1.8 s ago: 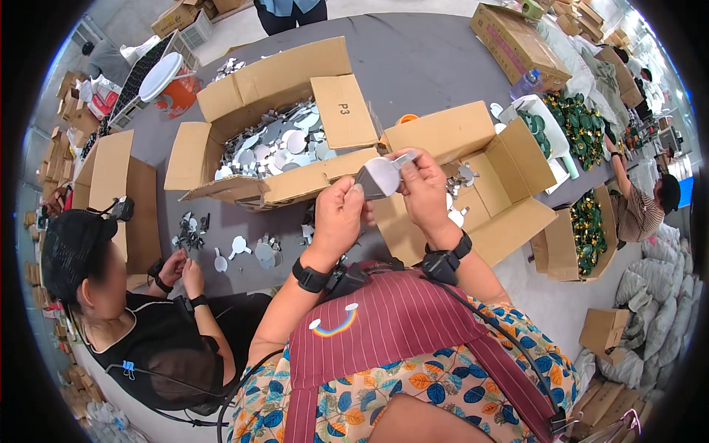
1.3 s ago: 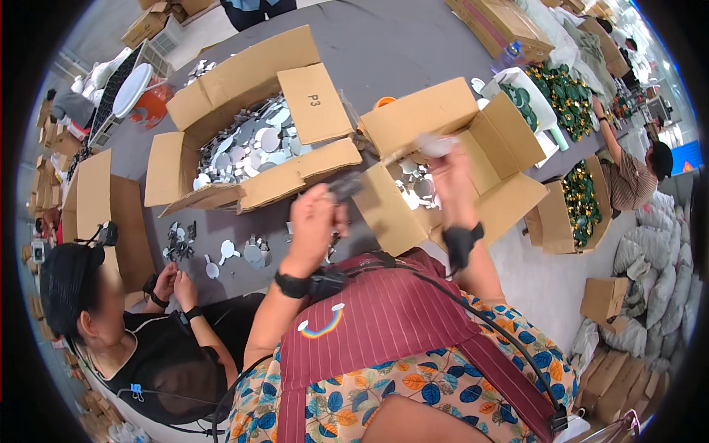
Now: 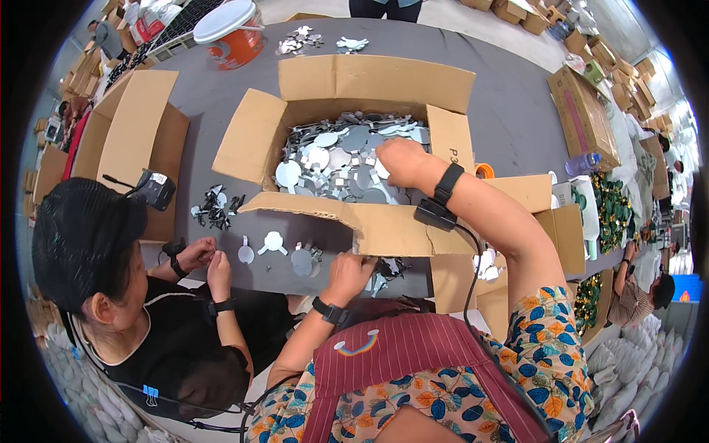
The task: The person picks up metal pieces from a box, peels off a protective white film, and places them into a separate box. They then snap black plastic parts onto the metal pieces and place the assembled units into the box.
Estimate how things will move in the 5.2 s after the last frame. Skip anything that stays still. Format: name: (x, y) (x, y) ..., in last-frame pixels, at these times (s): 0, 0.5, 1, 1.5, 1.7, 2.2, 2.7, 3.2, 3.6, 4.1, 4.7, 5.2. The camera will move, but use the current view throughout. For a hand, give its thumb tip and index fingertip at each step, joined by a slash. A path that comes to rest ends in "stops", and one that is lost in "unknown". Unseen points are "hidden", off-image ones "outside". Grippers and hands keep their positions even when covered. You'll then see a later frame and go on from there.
round metal piece with tab: (383, 167) (409, 215) (452, 255) (475, 256) (472, 230) (453, 240) (470, 238) (459, 251) (455, 267) (445, 300) (449, 296) (444, 289)
left hand: (373, 260)/(368, 256) (361, 256)/(361, 251) (424, 261)/(420, 260) (425, 241)/(422, 266) (426, 247)/(417, 262) (428, 243)/(422, 244) (402, 253)/(400, 249) (445, 272)/(443, 273) (454, 266)/(442, 275) (445, 256)/(440, 260) (445, 261)/(446, 259) (448, 258)/(448, 256)
right hand: (392, 173)/(388, 159) (419, 220)/(400, 199) (464, 256)/(449, 247) (492, 247)/(479, 245) (483, 233)/(476, 232) (465, 236)/(455, 237) (483, 236)/(475, 236) (469, 248)/(463, 234) (455, 278)/(454, 264) (456, 273)/(448, 272) (458, 268)/(449, 269) (455, 266)/(450, 264)

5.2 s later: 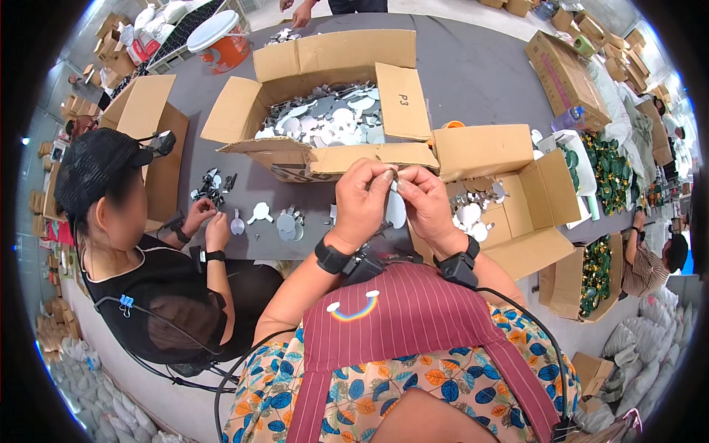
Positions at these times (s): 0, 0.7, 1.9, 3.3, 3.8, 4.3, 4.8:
round metal piece with tab: (395, 208) (411, 187) (443, 166) (485, 183) hidden hidden hidden
round metal piece with tab: hidden hidden hidden hidden hidden (337, 138) (359, 105)
dark protective film: (393, 175) (407, 178) (436, 165) (366, 222) hidden hidden hidden
left hand: (392, 173)/(393, 173) (404, 181)/(390, 187) (430, 164)/(428, 173) (364, 221)/(364, 219) (348, 221)/(350, 222) (339, 213)/(339, 203) (339, 204)/(337, 205)
right hand: (402, 183)/(398, 182) (420, 183)/(417, 169) (459, 174)/(462, 161) (502, 190)/(501, 188) (428, 118)/(424, 112) (347, 149)/(346, 144) (366, 107)/(366, 102)

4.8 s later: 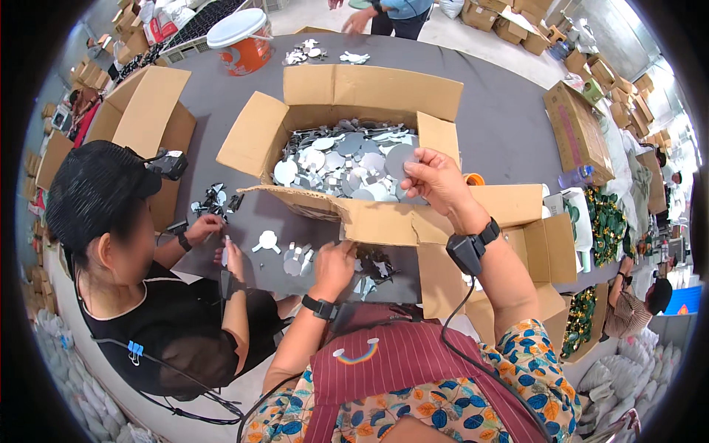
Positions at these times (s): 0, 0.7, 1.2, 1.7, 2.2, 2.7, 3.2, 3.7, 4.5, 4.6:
round metal piece with tab: (401, 162) (427, 249) (430, 256) (441, 244) (447, 234) (434, 248) (425, 229) (421, 285) (425, 294) (425, 294)
left hand: (357, 250)/(354, 250) (392, 243)/(395, 248) (404, 242)/(405, 253) (402, 249)/(409, 252) (408, 248)/(402, 253) (401, 235)/(404, 247) (417, 242)/(416, 227) (419, 253)/(423, 254) (426, 258)/(432, 258) (426, 258)/(433, 259)
right hand: (409, 166)/(408, 158) (429, 253)/(435, 249) (432, 260)/(437, 256) (442, 250)/(450, 248) (446, 241)/(441, 227) (437, 251)/(437, 248) (439, 234)/(434, 230) (431, 256)/(415, 254) (436, 265)/(424, 255) (437, 265)/(425, 255)

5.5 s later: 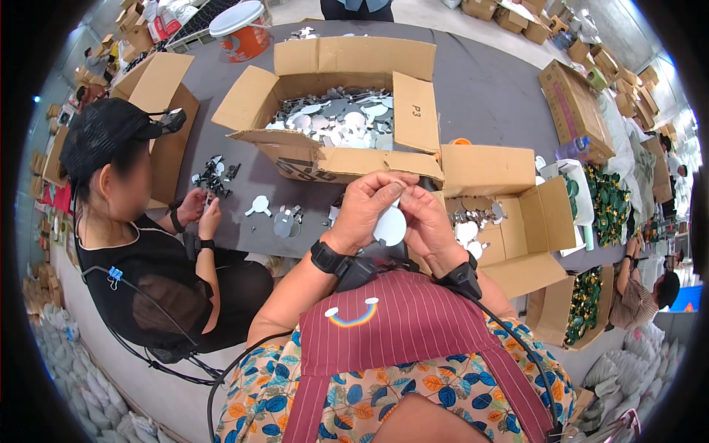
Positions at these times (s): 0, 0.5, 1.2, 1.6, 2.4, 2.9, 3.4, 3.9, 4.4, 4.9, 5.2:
round metal piece with tab: (389, 225) (395, 196) (396, 185) (388, 183) (404, 199) (428, 208) (490, 201) hidden hidden hidden hidden
round metal piece with tab: hidden hidden hidden hidden hidden hidden hidden hidden (353, 136) (373, 175) (383, 178)
dark protective film: hidden (400, 181) (392, 181) (384, 180) (402, 203) (407, 213) (356, 215) hidden hidden hidden hidden
left hand: (396, 186)/(407, 184) (391, 177)/(393, 176) (394, 183)/(386, 190) (381, 182)/(379, 173) (400, 198)/(399, 208) (393, 214)/(393, 221) (356, 217)/(355, 214) (359, 225)/(364, 216) (354, 223)/(351, 223) (362, 146)/(360, 149) (369, 153)/(368, 156)
right hand: (403, 198)/(393, 193) (410, 187)/(407, 180) (407, 187)/(405, 177) (395, 192)/(392, 175) (414, 201)/(414, 188) (451, 204)/(450, 196) (499, 212)/(500, 207) (394, 127)/(389, 123) (361, 126)/(362, 123) (376, 139)/(371, 135) (386, 154)/(380, 153)

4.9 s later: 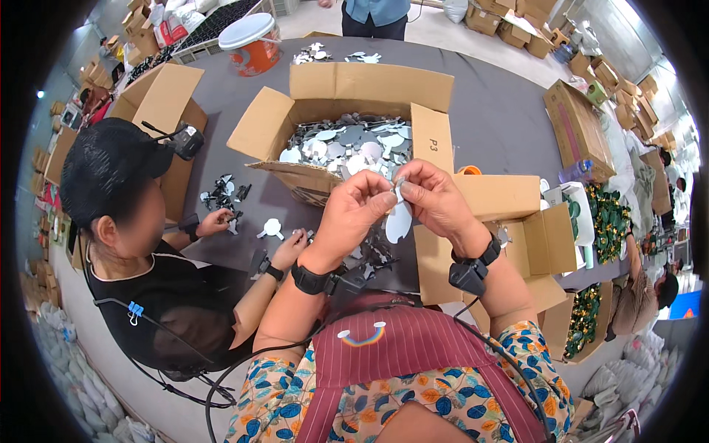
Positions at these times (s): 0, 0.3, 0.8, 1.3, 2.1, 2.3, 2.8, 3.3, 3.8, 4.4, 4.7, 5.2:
round metal piece with tab: (399, 219) (407, 221) (421, 226) (415, 224) (418, 212) (397, 214) (407, 239) (419, 251) (414, 245) (419, 216) (422, 220) (428, 212)
left hand: (390, 192)/(387, 194) (396, 198)/(394, 200) (383, 203)/(390, 204) (394, 202)/(399, 201) (398, 212)/(394, 213) (387, 194)/(381, 203) (398, 199)/(400, 210) (410, 215)/(408, 218) (410, 213)/(417, 208) (409, 209)/(414, 215) (423, 216)/(416, 231) (411, 215)/(403, 226)
right hand: (402, 184)/(397, 179) (412, 199)/(404, 196) (422, 202)/(414, 211) (415, 202)/(406, 210) (428, 200)/(414, 204) (422, 213)/(426, 195) (415, 215)/(407, 211) (417, 220)/(407, 222) (424, 218)/(414, 217) (444, 212)/(439, 201) (434, 224)/(433, 212) (454, 213)/(448, 203)

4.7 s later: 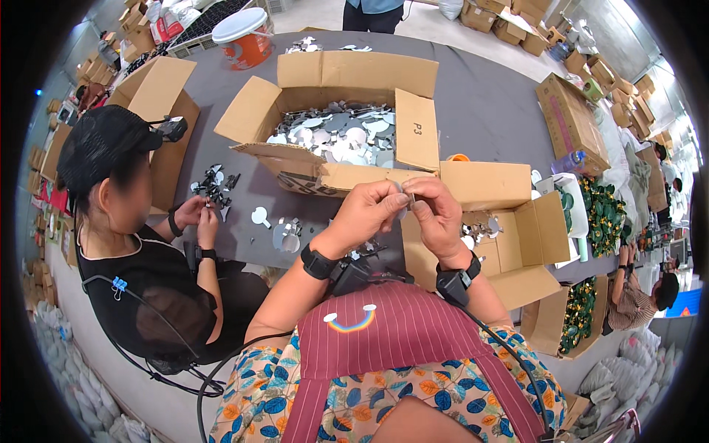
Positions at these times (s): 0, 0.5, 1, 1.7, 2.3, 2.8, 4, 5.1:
round metal piece with tab: (402, 199) (409, 193) (408, 198) (439, 232) (517, 247) (469, 225) hidden hidden
round metal piece with tab: hidden hidden hidden hidden hidden hidden (368, 158) (372, 202)
dark protective film: (405, 197) (399, 195) (398, 197) (431, 235) (376, 237) (365, 234) hidden hidden
left hand: (402, 194)/(396, 211) (391, 195)/(383, 206) (387, 180)/(396, 185) (433, 229)/(425, 235) (378, 234)/(376, 239) (363, 234)/(366, 233) (349, 231)/(350, 228) (354, 184)/(353, 190)
right hand: (414, 202)/(412, 190) (435, 191)/(429, 182) (426, 203)/(426, 191) (456, 233)/(457, 223) (525, 253)/(524, 251) (480, 235)/(482, 231) (378, 150)/(375, 149) (363, 184)/(365, 173)

